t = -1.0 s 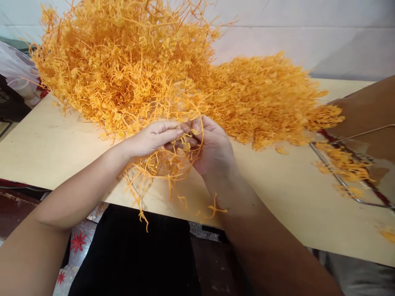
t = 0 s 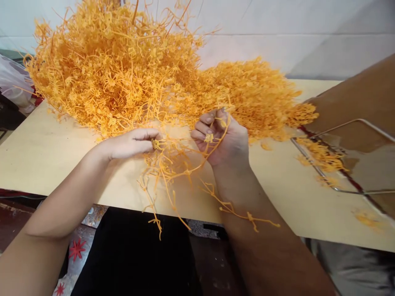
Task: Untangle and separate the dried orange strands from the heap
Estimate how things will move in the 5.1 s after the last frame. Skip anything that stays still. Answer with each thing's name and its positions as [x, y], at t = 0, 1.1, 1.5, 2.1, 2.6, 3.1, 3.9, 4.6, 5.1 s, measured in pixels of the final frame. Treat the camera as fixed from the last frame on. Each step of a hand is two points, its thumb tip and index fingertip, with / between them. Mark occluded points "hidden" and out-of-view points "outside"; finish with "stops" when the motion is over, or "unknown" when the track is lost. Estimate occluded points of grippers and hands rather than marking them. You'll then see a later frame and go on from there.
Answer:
tangled bunch of long orange stems: [174, 161] [174, 158] [167, 161] [166, 161] [168, 160] [174, 166] [207, 168] [188, 172] [180, 174]
left hand: [154, 149]/[160, 150] [172, 138]/[164, 139] [176, 144]/[167, 142] [170, 130]/[164, 130] [164, 129]/[161, 130] unknown
right hand: [214, 107]/[217, 124] [196, 124]/[183, 134] [166, 144]/[169, 148] [169, 148]/[168, 148] [176, 139]/[173, 132] [178, 143]/[187, 147] [240, 141]/[235, 157] [215, 162]/[220, 176] [214, 170]/[222, 186]

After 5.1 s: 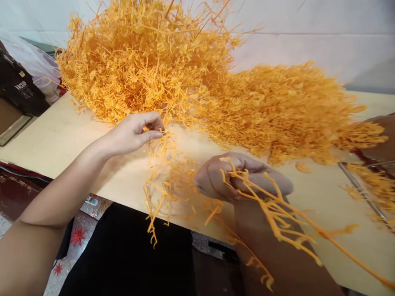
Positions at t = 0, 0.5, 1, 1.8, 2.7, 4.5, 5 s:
tangled bunch of long orange stems: [194, 181] [179, 174] [173, 167] [176, 169] [176, 172] [169, 182] [160, 193]
left hand: [163, 137]/[162, 137] [182, 130]/[176, 127] [184, 135]/[179, 129] [179, 127]/[177, 121] [145, 110]/[152, 114] [164, 117]/[154, 132] [286, 81]/[246, 92]
right hand: [238, 184]/[243, 203] [269, 177]/[187, 195] [171, 150]/[174, 138] [176, 143]/[190, 154] [167, 155]/[169, 151] [160, 165]/[173, 175] [148, 173]/[157, 176]

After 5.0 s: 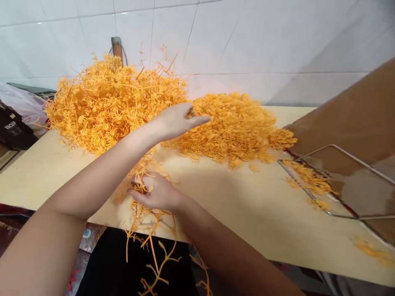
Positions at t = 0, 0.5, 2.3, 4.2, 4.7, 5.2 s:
tangled bunch of long orange stems: [146, 210] [149, 209] [269, 259] outside [192, 248] [192, 248]
right hand: [134, 192]/[142, 194] [136, 189]/[148, 190] [267, 219]/[276, 224] outside/[307, 281] unknown

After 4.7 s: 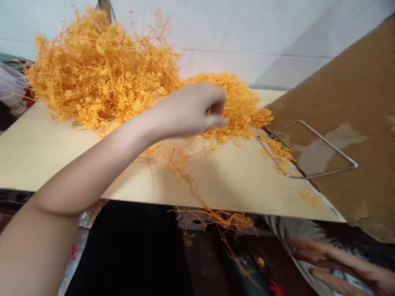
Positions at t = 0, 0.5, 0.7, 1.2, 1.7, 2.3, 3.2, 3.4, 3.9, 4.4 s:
tangled bunch of orange strands with florets: [138, 143] [138, 143] [138, 143] [139, 135] [147, 140] [145, 141] [138, 145] [139, 146] [135, 151] [137, 151]
left hand: [214, 127]/[205, 131] [145, 127]/[147, 126] [147, 142]/[149, 133] [137, 119]/[139, 120] [146, 119]/[143, 125] [148, 118]/[145, 123] [138, 121]/[140, 125] [135, 120]/[136, 124] [134, 126]/[143, 122] [140, 121]/[135, 129]

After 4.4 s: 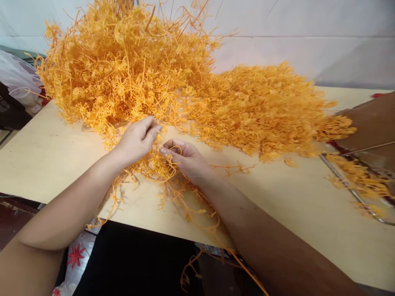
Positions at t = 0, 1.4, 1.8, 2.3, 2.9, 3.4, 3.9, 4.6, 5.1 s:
tangled bunch of orange strands with florets: [156, 166] [161, 167] [144, 167] [153, 171] [158, 170] [156, 171] [154, 174] [159, 170] [158, 172]
left hand: [161, 128]/[155, 136] [174, 131]/[162, 141] [135, 107]/[125, 118] [163, 135]/[164, 142] [168, 146]/[163, 146] [161, 126]/[157, 137] [145, 115]/[150, 116] [170, 137]/[166, 143] [166, 136]/[168, 139]
right hand: [157, 149]/[165, 155] [170, 140]/[182, 156] [158, 165]/[165, 174] [166, 156]/[165, 157] [169, 148]/[168, 148] [167, 151]/[180, 165] [163, 152]/[166, 158] [169, 145]/[177, 139] [169, 144]/[174, 154]

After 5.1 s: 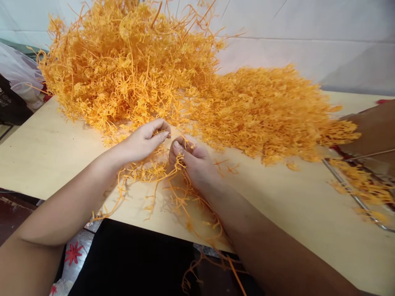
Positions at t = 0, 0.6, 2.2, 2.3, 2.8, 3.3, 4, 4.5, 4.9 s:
tangled bunch of orange strands with florets: [160, 171] [159, 168] [164, 174] [166, 174] [166, 173] [155, 192] [169, 170] [165, 174] [160, 174]
left hand: [169, 135]/[171, 138] [174, 142]/[177, 141] [164, 129]/[174, 130] [173, 137]/[178, 142] [179, 138]/[174, 146] unknown
right hand: [173, 143]/[177, 154] [169, 146]/[175, 148] [176, 149]/[186, 159] [187, 140]/[192, 152] [179, 143]/[182, 152] [163, 165]/[176, 174] [188, 136]/[194, 141] [182, 141]/[186, 158] [174, 140]/[177, 152]

